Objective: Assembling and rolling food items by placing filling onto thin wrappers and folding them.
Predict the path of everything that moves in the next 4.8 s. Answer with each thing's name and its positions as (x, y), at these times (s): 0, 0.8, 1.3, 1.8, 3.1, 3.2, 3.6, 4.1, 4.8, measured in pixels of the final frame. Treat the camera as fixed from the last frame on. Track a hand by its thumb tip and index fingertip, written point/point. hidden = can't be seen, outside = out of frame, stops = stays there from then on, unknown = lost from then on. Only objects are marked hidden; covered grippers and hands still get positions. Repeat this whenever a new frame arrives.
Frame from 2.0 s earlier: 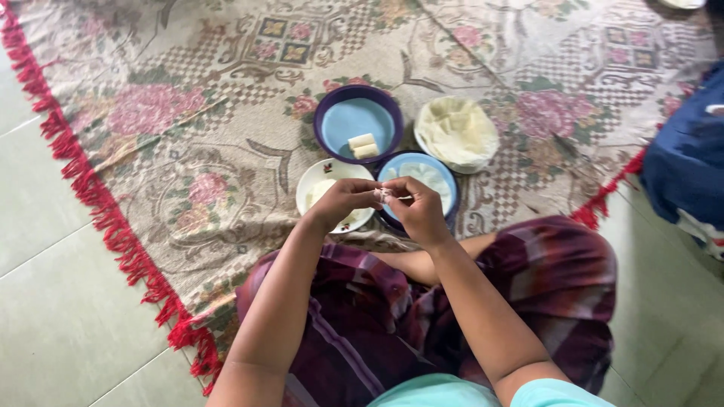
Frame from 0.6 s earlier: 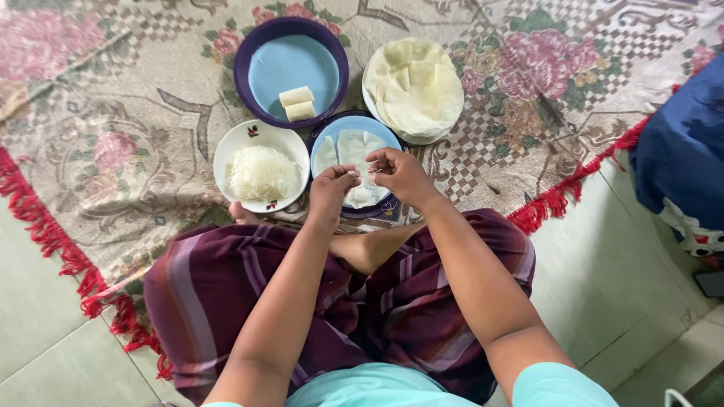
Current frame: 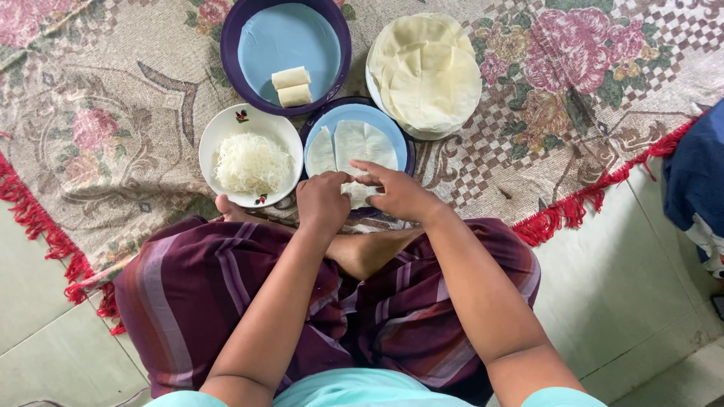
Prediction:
clump of white noodles: (358, 192) (367, 191) (365, 191) (361, 192) (361, 193) (361, 193) (363, 191) (367, 193) (374, 200)
left hand: (345, 194)/(350, 181) (353, 191)/(358, 186) (346, 198)/(353, 181) (344, 200)/(350, 182) (342, 199)/(348, 188) (340, 198)/(346, 189) (343, 198)/(347, 200) (360, 200)/(357, 193) (362, 207)/(366, 188)
right hand: (369, 199)/(347, 157) (390, 199)/(368, 154) (386, 205)/(361, 167) (383, 205)/(359, 168) (383, 211)/(359, 179) (383, 212)/(360, 179) (380, 212)/(360, 183) (380, 205)/(358, 170) (372, 190)/(362, 155)

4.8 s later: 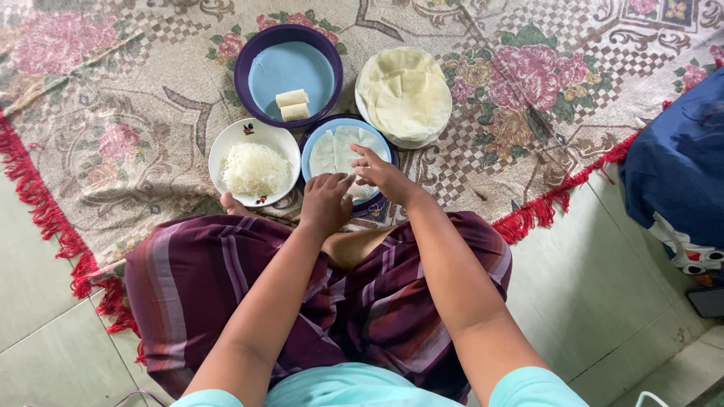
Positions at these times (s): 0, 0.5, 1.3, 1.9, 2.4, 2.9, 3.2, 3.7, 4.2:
clump of white noodles: (361, 191) (359, 192) (344, 183) stops
pinch of white noodles: hidden hidden hidden hidden (237, 147) (233, 145) (243, 162) (233, 160) (236, 161)
left hand: (350, 198)/(353, 180) (349, 206)/(351, 184) (253, 177)/(251, 157) (243, 186)/(252, 172) (239, 172)/(244, 146) (228, 152)/(229, 151) (227, 159)/(231, 156) (224, 164)/(233, 160) (238, 175)/(245, 147)
right hand: (356, 169)/(348, 144) (351, 178)/(349, 152) (345, 186)/(337, 168) (248, 184)/(255, 162) (224, 142)/(228, 135) (237, 153)/(236, 135) (244, 176)/(251, 154) (233, 164)/(239, 163) (239, 157)/(241, 157)

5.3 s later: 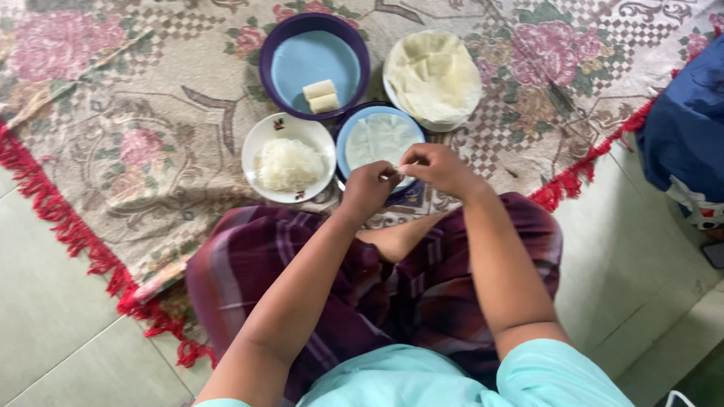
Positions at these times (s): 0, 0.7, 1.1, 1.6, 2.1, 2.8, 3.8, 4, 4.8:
pinch of white noodles: hidden hidden hidden hidden hidden (292, 165) (385, 155) (411, 157) (400, 164)
left hand: (402, 181)/(397, 176) (384, 176)/(387, 167) (387, 187)/(388, 175) (381, 177)/(383, 169) (261, 188)/(260, 176) (285, 172)/(293, 159) (379, 155)/(382, 152) (396, 157)/(398, 152) (389, 180)/(388, 170)
right hand: (401, 171)/(399, 167) (414, 167)/(404, 165) (411, 176)/(400, 169) (409, 147)/(399, 136) (343, 179)/(332, 145) (283, 163)/(291, 161) (398, 151)/(396, 150) (425, 156)/(420, 156) (409, 171)/(398, 161)

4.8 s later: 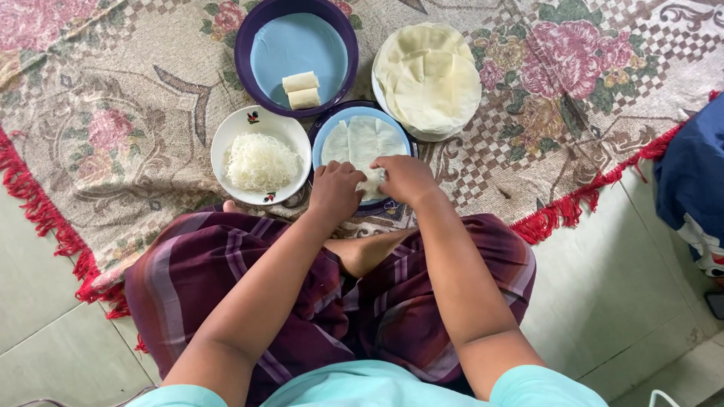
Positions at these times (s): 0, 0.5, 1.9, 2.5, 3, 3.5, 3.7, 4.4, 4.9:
pinch of white noodles: (372, 180) (370, 183) (366, 189) (367, 191) (370, 197) (356, 205) hidden hidden hidden
left hand: (362, 194)/(362, 182) (361, 186)/(369, 174) (361, 197)/(356, 185) (361, 196)/(360, 187) (358, 197)/(359, 187) (326, 213)/(326, 196) (240, 197)/(243, 183) (266, 186)/(272, 170) (259, 174)/(260, 149)
right hand: (381, 189)/(371, 175) (381, 192)/(377, 184) (376, 195)/(375, 187) (376, 192)/(374, 191) (377, 196)/(374, 192) (368, 203)/(362, 194) (323, 202)/(319, 194) (272, 167)/(274, 163) (255, 155)/(258, 155)

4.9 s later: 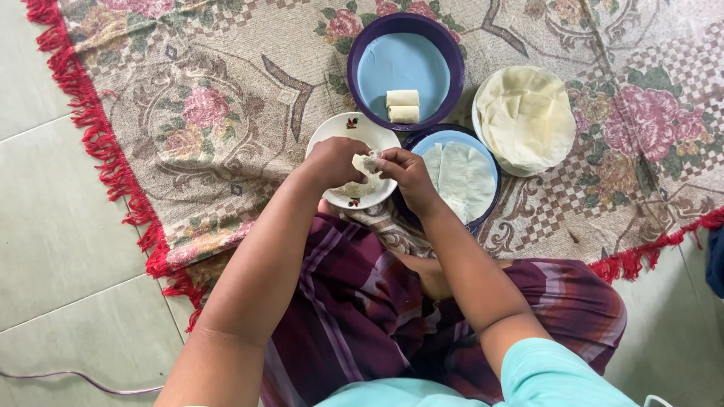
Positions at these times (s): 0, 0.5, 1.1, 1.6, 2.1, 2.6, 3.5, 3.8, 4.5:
pinch of white noodles: (372, 162) (382, 150) (387, 158) (374, 158) (373, 170) (367, 176) (375, 172) (377, 171) (379, 168)
left hand: (365, 179)/(367, 155) (372, 175)/(371, 168) (373, 150)/(371, 147) (364, 155)/(359, 155) (355, 173)/(349, 158) (344, 185)/(340, 173) (347, 174)/(348, 154) (345, 180)/(340, 164) (346, 172)/(350, 165)
right hand: (376, 161)/(377, 161) (394, 150)/(392, 147) (386, 167)/(384, 151) (381, 174)/(379, 156) (375, 178)/(376, 168) (368, 181)/(366, 172) (368, 170)/(369, 173) (367, 170)/(370, 168) (373, 171)/(373, 162)

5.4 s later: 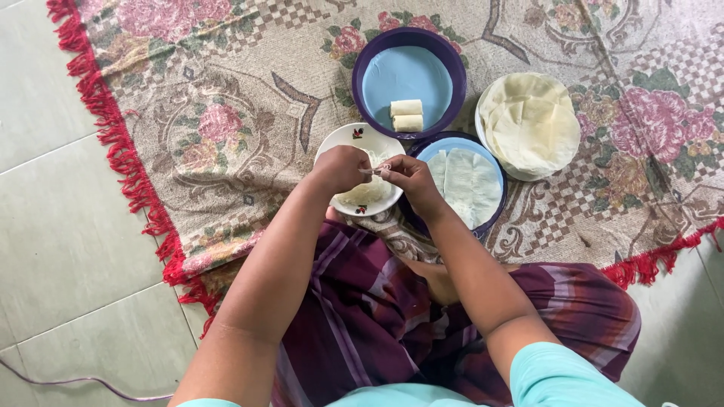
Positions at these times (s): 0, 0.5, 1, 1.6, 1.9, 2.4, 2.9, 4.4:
pinch of white noodles: (380, 170) (390, 168) (390, 166) (403, 159) (384, 164) (385, 175) (378, 165) (380, 155)
left hand: (368, 178)/(365, 172) (351, 166)/(355, 168) (346, 171)/(350, 170) (351, 168)/(356, 170) (345, 171)/(354, 172) (349, 177)/(347, 172) (369, 163)/(363, 157) (369, 137)/(368, 125)
right hand: (378, 171)/(380, 168) (391, 168)/(391, 165) (389, 169)/(391, 166) (402, 163)/(400, 159) (381, 167)/(382, 163) (380, 180)/(376, 167) (381, 184)/(378, 165) (389, 161)/(392, 160)

